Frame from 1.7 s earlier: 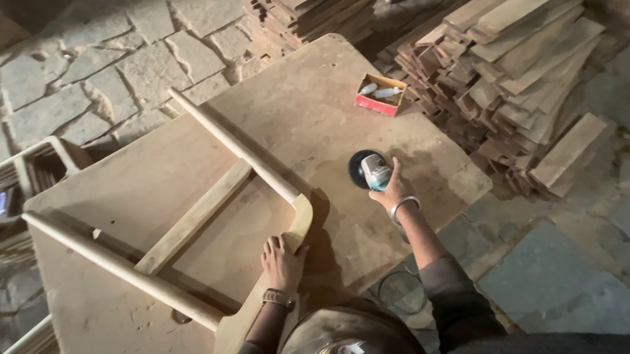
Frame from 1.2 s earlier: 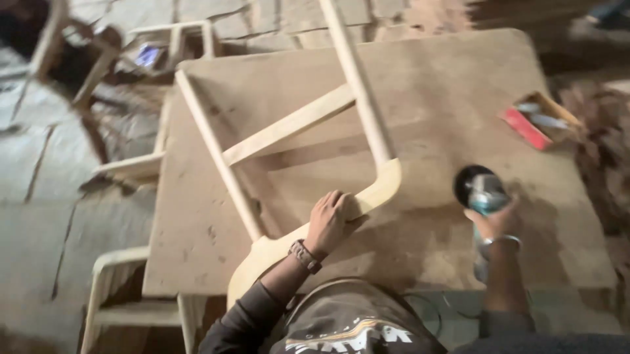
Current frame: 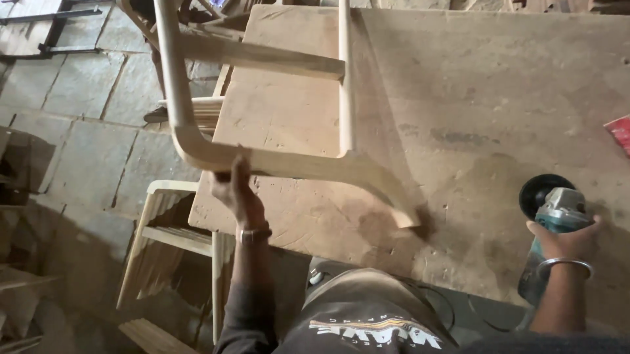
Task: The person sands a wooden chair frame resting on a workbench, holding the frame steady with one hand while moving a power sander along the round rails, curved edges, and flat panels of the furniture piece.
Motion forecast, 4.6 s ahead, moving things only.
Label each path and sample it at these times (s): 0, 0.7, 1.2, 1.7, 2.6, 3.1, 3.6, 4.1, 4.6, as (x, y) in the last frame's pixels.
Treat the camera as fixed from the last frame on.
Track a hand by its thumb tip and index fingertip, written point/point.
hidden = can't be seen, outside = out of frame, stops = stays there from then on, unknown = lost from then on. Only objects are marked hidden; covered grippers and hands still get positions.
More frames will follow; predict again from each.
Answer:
wooden chair side frame: (261, 57) (296, 118) (294, 113) (299, 114) (312, 123) (315, 122) (312, 123) stops
teal power sander with black disc: (557, 221) (558, 224) (553, 218) (559, 269) (510, 241) (468, 206) (421, 209) (425, 202) (428, 221)
left hand: (237, 159)/(224, 151) (310, 232)/(304, 227) (297, 222)/(289, 207) (309, 226)/(300, 209) (294, 195)/(284, 204) (292, 194)/(282, 205) (291, 194)/(280, 206) stops
right hand: (532, 227)/(601, 220) (529, 232)/(600, 215) (525, 222)/(584, 216) (542, 253)/(583, 260) (489, 249)/(539, 228) (458, 223)/(495, 196) (421, 231)/(437, 196) (422, 220)/(441, 185) (424, 240)/(448, 204)

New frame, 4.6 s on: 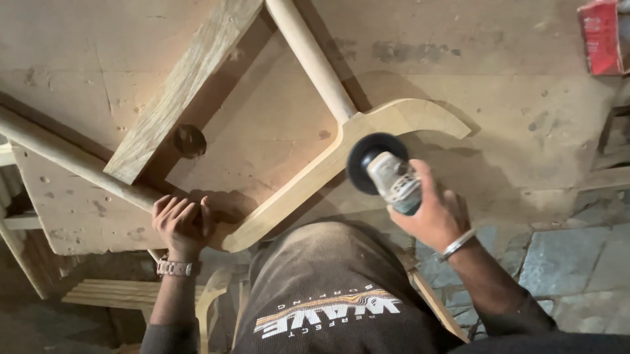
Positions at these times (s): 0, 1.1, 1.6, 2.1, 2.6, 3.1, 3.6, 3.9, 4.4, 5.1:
wooden chair side frame: (184, 87) (180, 81) (170, 85) (169, 87) (182, 80) (180, 84) (181, 87) (179, 90) (176, 70) (175, 58)
teal power sander with black disc: (395, 182) (439, 168) (457, 150) (478, 172) (421, 132) (333, 192) (428, 121) (489, 158) (449, 123) (291, 185)
left hand: (204, 198)/(195, 218) (204, 195)/(197, 215) (198, 199)/(193, 219) (199, 197)/(193, 218) (205, 196)/(199, 214) (205, 197)/(199, 213) (205, 193)/(199, 211) (205, 194)/(199, 206) (205, 176)/(202, 180) (136, 166)/(120, 149)
right hand: (394, 207)/(418, 156) (427, 191)/(476, 153) (436, 177)/(486, 137) (453, 188)/(510, 162) (410, 161)/(452, 112) (346, 214)/(350, 165) (421, 154)/(455, 107) (468, 181)/(523, 146) (428, 149)/(478, 97) (306, 212)/(301, 159)

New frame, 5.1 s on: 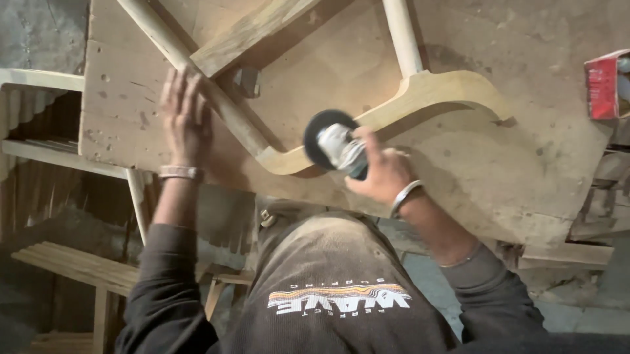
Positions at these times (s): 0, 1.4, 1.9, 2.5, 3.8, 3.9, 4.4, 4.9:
wooden chair side frame: (281, 15) (274, 43) (274, 42) (282, 45) (278, 24) (278, 20) (291, 7) (288, 2)
teal power sander with black disc: (343, 150) (324, 180) (324, 185) (305, 187) (383, 148) (420, 129) (363, 131) (416, 116)
left hand: (202, 98)/(200, 75) (203, 114)/(190, 81) (204, 116)/(192, 84) (209, 114)/(200, 88) (199, 113)/(200, 81) (199, 110)/(199, 77) (205, 98)/(204, 69) (207, 100)/(202, 65)
right hand: (348, 179)/(359, 129) (330, 206)/(331, 158) (332, 212)/(330, 162) (315, 215)/(310, 164) (381, 177)/(399, 135) (412, 161)/(441, 119) (366, 161)/(381, 115) (413, 152)/(434, 111)

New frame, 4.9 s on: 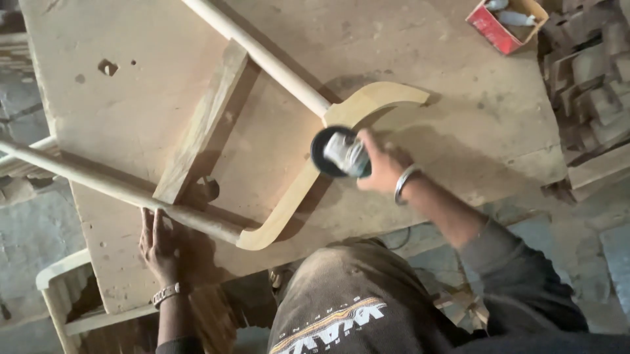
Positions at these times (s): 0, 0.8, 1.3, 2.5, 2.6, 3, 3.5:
wooden chair side frame: (201, 123) (206, 124) (211, 142) (254, 146) (249, 142) (237, 130) (236, 149)
teal power sander with black disc: (346, 154) (476, 143) (496, 146) (500, 138) (499, 134) (500, 141) (489, 163)
left hand: (175, 231)/(157, 209) (177, 238)/(163, 214) (267, 267)/(253, 234) (264, 246)/(247, 224) (257, 244)/(246, 226) (240, 233)/(228, 222) (161, 248)/(141, 239)
right hand: (360, 185)/(359, 142) (463, 163)/(502, 125) (474, 155)/(529, 138) (474, 152)/(537, 145) (473, 151)/(538, 144) (476, 148)/(510, 138) (475, 163)/(484, 148)

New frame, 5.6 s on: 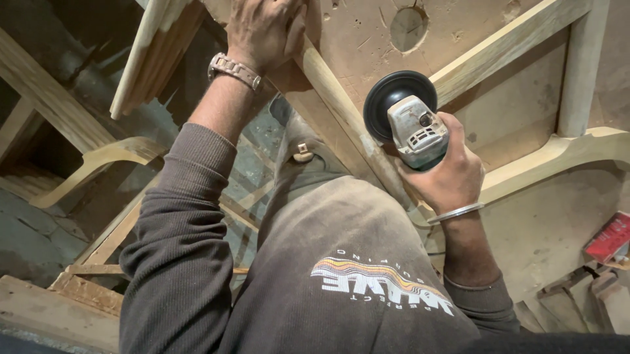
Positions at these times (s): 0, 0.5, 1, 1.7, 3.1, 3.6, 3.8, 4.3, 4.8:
teal power sander with black disc: (415, 130) (422, 140) (446, 149) (418, 131) (423, 140) (439, 138) (480, 120) (450, 118) (412, 130)
right hand: (397, 159)/(438, 114) (401, 166)/(443, 125) (420, 173)/(471, 137) (399, 158)/(445, 115) (408, 167)/(455, 119) (420, 166)/(469, 124) (454, 148)/(511, 114) (427, 145)/(480, 106) (402, 158)/(441, 113)

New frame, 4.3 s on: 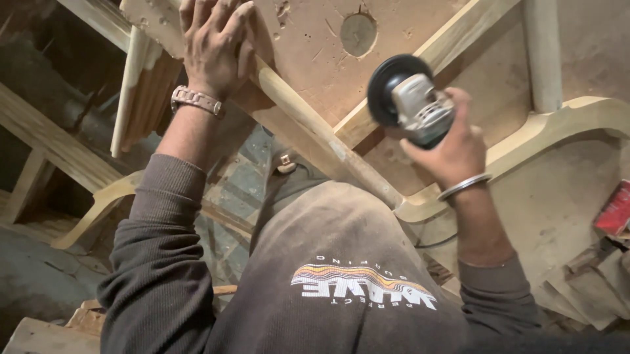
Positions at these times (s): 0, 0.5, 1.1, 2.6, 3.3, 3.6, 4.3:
wooden chair side frame: (431, 57) (431, 62) (428, 61) (440, 36) (420, 33) (411, 23) (402, 19)
teal power sander with black disc: (420, 109) (381, 130) (496, 57) (408, 66) outside (401, 49) outside
left hand: (246, 41)/(248, 6) (249, 40)/(251, 5) (251, 39)/(251, 1) (267, 14)/outside (266, 17)/outside (246, 20)/outside outside
right hand: (403, 140)/(448, 92) (378, 159)/(406, 108) (467, 92)/(524, 47) (403, 109)/(431, 50) (462, 30)/outside (399, 94)/(425, 31) outside

